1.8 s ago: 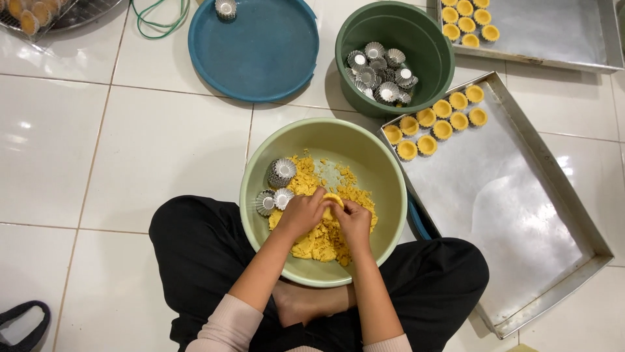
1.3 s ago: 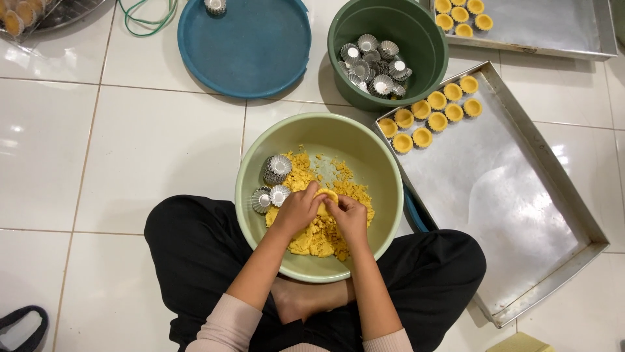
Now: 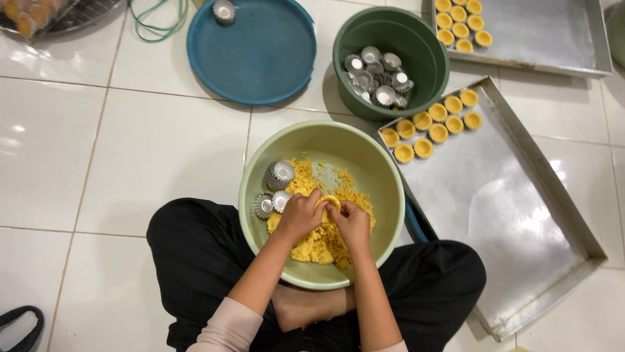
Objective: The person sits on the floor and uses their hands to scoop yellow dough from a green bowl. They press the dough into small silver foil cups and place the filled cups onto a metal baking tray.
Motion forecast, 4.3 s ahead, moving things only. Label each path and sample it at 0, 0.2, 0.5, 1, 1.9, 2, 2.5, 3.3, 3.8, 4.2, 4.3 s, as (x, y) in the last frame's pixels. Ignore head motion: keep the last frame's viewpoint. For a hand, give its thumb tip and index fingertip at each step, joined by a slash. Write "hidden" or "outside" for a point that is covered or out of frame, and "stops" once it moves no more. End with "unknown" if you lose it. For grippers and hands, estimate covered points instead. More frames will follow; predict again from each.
left hand: (326, 206)/(320, 201) (327, 205)/(322, 200) (327, 202)/(319, 197) (329, 208)/(322, 201) (324, 202)/(326, 196) (331, 206)/(329, 196) (325, 204)/(325, 197) (329, 204)/(330, 196) stops
right hand: (332, 207)/(333, 206) (331, 206)/(331, 206) (330, 205)/(332, 205) (330, 206)/(332, 202) (328, 206)/(331, 203) (333, 203)/(334, 203) (326, 200)/(320, 200) (331, 199)/(326, 184) (318, 207)/(320, 188) (330, 200)/(330, 188) (334, 195)/(334, 196)

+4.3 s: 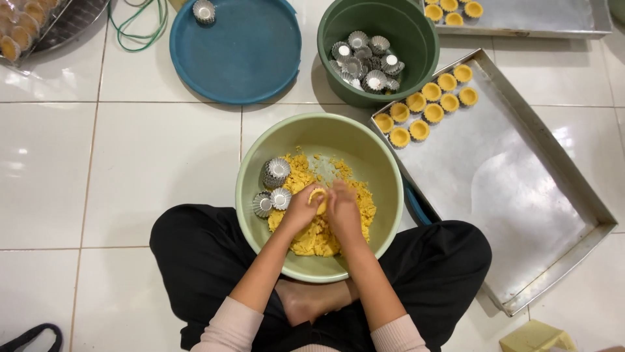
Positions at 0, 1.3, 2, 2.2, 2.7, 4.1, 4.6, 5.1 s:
fluted foil cup lined with yellow dough: (318, 199) (317, 203) (317, 196) (316, 197) (317, 200) (322, 202) (327, 213) (323, 201)
left hand: (324, 200)/(327, 193) (325, 204)/(326, 196) (322, 196)/(323, 186) (324, 198)/(325, 191) (321, 194)/(323, 190) (329, 204)/(325, 196) (314, 182)/(336, 203) (301, 176)/(324, 189)
right hand: (329, 190)/(329, 191) (324, 190)/(323, 186) (333, 190)/(334, 176) (327, 187)/(328, 178) (335, 187)/(335, 174) (330, 189)/(328, 191) (352, 176)/(334, 171) (352, 187)/(351, 184)

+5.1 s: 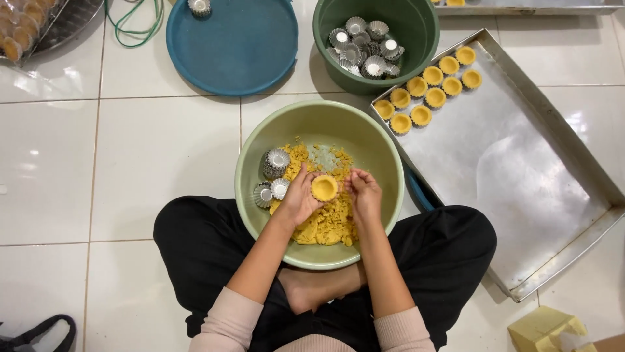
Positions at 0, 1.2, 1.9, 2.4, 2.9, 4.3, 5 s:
left hand: (301, 163)/(326, 176) (319, 187)/(318, 183) (321, 185)/(320, 176) (320, 187)/(322, 180) (317, 185)/(318, 171) (316, 187)/(318, 174) (323, 183)/(321, 176)
right hand: (354, 173)/(353, 170) (325, 186)/(330, 179) stops

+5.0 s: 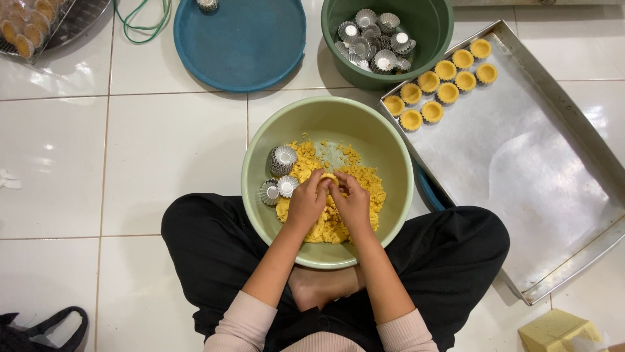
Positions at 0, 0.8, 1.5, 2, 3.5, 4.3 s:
fluted foil cup lined with yellow dough: (328, 180) (326, 183) (329, 188) (332, 193) (328, 189) (326, 187)
left hand: (328, 181)/(326, 174) (327, 181)/(325, 173) (332, 185)/(329, 176) (339, 190)/(338, 182) (336, 188)/(328, 179) (333, 186)/(325, 175)
right hand: (332, 185)/(335, 172) (334, 181)/(337, 174) (347, 173)/(340, 183) (348, 173)/(346, 174) (351, 176)/(344, 175) (338, 180)/(335, 178)

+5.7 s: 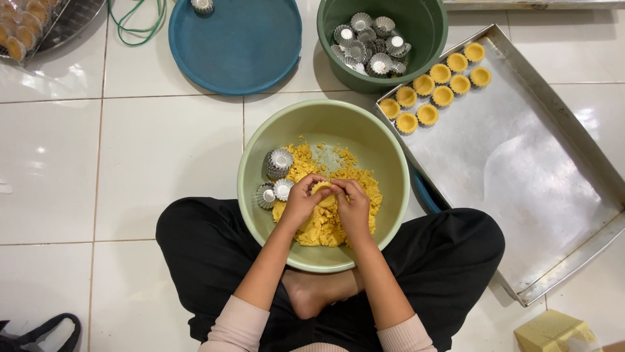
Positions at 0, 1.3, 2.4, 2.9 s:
fluted foil cup lined with yellow dough: (323, 193) (337, 203) (337, 202) (333, 205)
left hand: (331, 190)/(326, 180) (322, 178)/(331, 195) (319, 175)/(329, 184) (319, 163)/(345, 190)
right hand: (336, 184)/(332, 181) (366, 164)/(348, 167) (359, 170)/(334, 165) (348, 166)/(324, 167)

